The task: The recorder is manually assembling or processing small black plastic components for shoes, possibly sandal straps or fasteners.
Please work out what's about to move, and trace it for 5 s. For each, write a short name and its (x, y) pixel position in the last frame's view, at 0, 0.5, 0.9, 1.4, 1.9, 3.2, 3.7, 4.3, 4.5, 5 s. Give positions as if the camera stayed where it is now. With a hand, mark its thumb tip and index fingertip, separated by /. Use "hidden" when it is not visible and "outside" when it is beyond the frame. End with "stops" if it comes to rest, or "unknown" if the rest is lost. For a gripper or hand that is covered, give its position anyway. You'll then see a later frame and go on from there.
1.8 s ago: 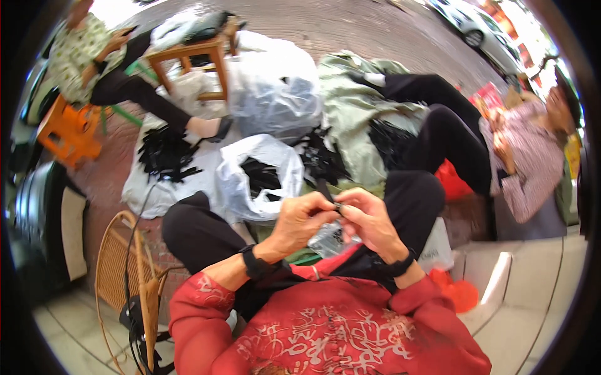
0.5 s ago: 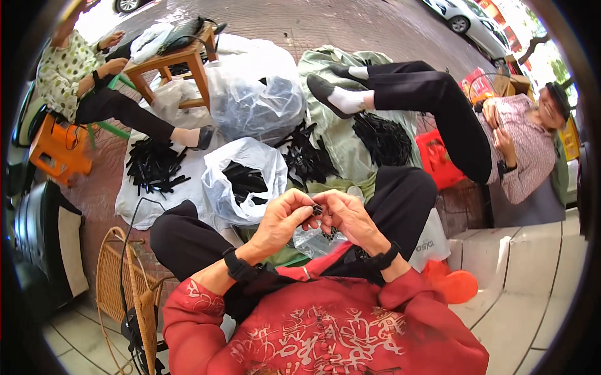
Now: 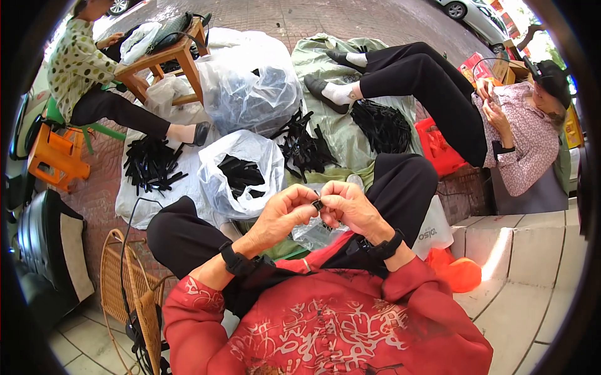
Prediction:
black strap: (317, 204) (315, 209) (310, 215) (312, 223) (314, 211) (305, 235) (318, 229) (301, 211) (304, 207) (306, 210)
small metal buckle: (318, 204) (317, 209) hidden hidden hidden hidden hidden (305, 206) (304, 207) (303, 214)
left hand: (313, 208)/(316, 202) (315, 215)/(314, 204) (315, 222)/(311, 214) (312, 231)/(307, 225) (304, 219)/(301, 213) (304, 241)/(306, 246) (306, 229)/(311, 233) (300, 206)/(308, 211) (299, 209)/(308, 212) (303, 216)/(311, 221)
right hand: (324, 199)/(324, 202) (323, 201)/(325, 202) (316, 214)/(319, 223) (317, 218)/(323, 226) (318, 214)/(315, 215) (308, 235)/(311, 237) (309, 228)/(313, 226) (306, 201)/(309, 203) (314, 187)/(313, 194) (313, 192)/(316, 203)

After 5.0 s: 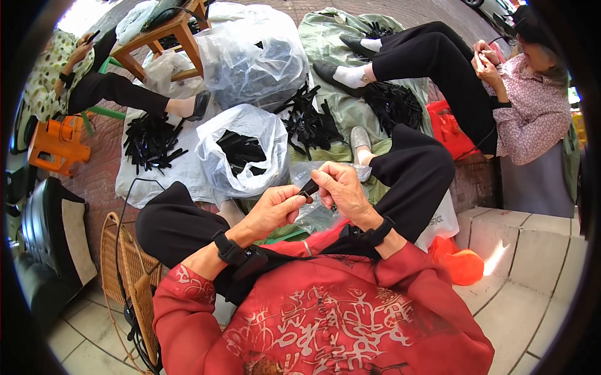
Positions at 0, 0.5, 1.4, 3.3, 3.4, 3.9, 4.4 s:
small metal buckle: (304, 194) (298, 191) (316, 178) hidden hidden hidden hidden
left hand: (304, 196)/(312, 202) (291, 182)/(306, 196) (290, 186)/(299, 190) (240, 157)/(241, 149) (243, 170)/(245, 158) (248, 156)/(246, 155) (249, 150)/(254, 146)
right hand: (316, 171)/(318, 183) (314, 167)/(315, 178) (326, 170)/(327, 171) (320, 201)/(317, 187) (317, 207)/(313, 192) (325, 201)/(324, 199) (329, 206)/(327, 207)

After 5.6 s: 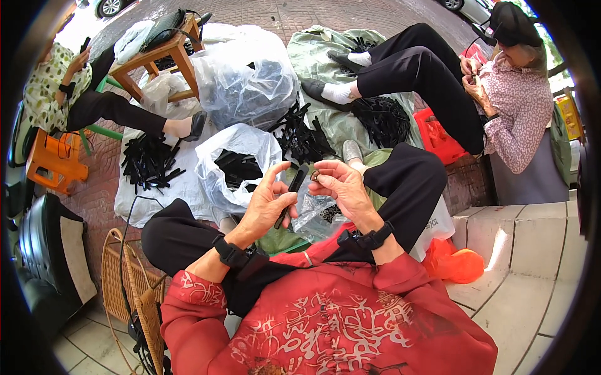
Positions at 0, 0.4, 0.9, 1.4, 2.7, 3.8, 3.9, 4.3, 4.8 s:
black strap: (290, 195) (288, 196) (286, 204) (286, 203) (286, 200) (293, 203) (293, 203) (305, 199) (302, 202)
small metal buckle: (315, 176) (312, 178) (314, 178) (311, 182) (302, 197) (310, 185) (310, 185) (310, 195) (306, 197)
left hand: (294, 192)/(294, 172) (292, 193)/(295, 182) (294, 195)/(296, 190) (293, 193)/(294, 189) (296, 197)/(292, 188) (297, 200)/(301, 195) (297, 200)/(301, 195) (301, 203)/(307, 194) (302, 205)/(299, 200)
right hand: (323, 176)/(316, 166) (318, 176)/(314, 169) (320, 175)/(314, 170) (316, 177)/(309, 174) (308, 192)/(305, 194) (317, 180)/(315, 183) (316, 181)/(313, 181) (321, 190)/(313, 183) (310, 204)/(308, 195)

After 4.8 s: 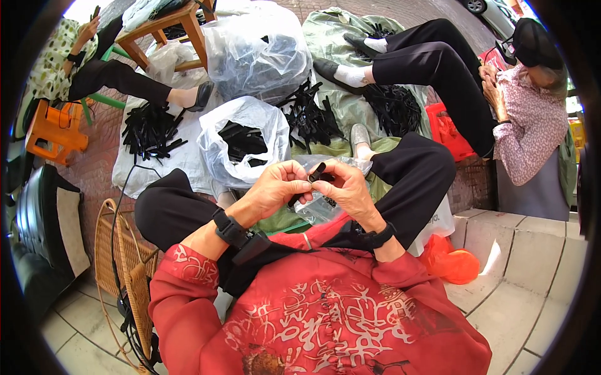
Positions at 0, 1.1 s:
black strap: (308, 182) (323, 190)
small metal buckle: (313, 177) (316, 190)
left hand: (309, 185)/(305, 179) (306, 189)/(304, 193)

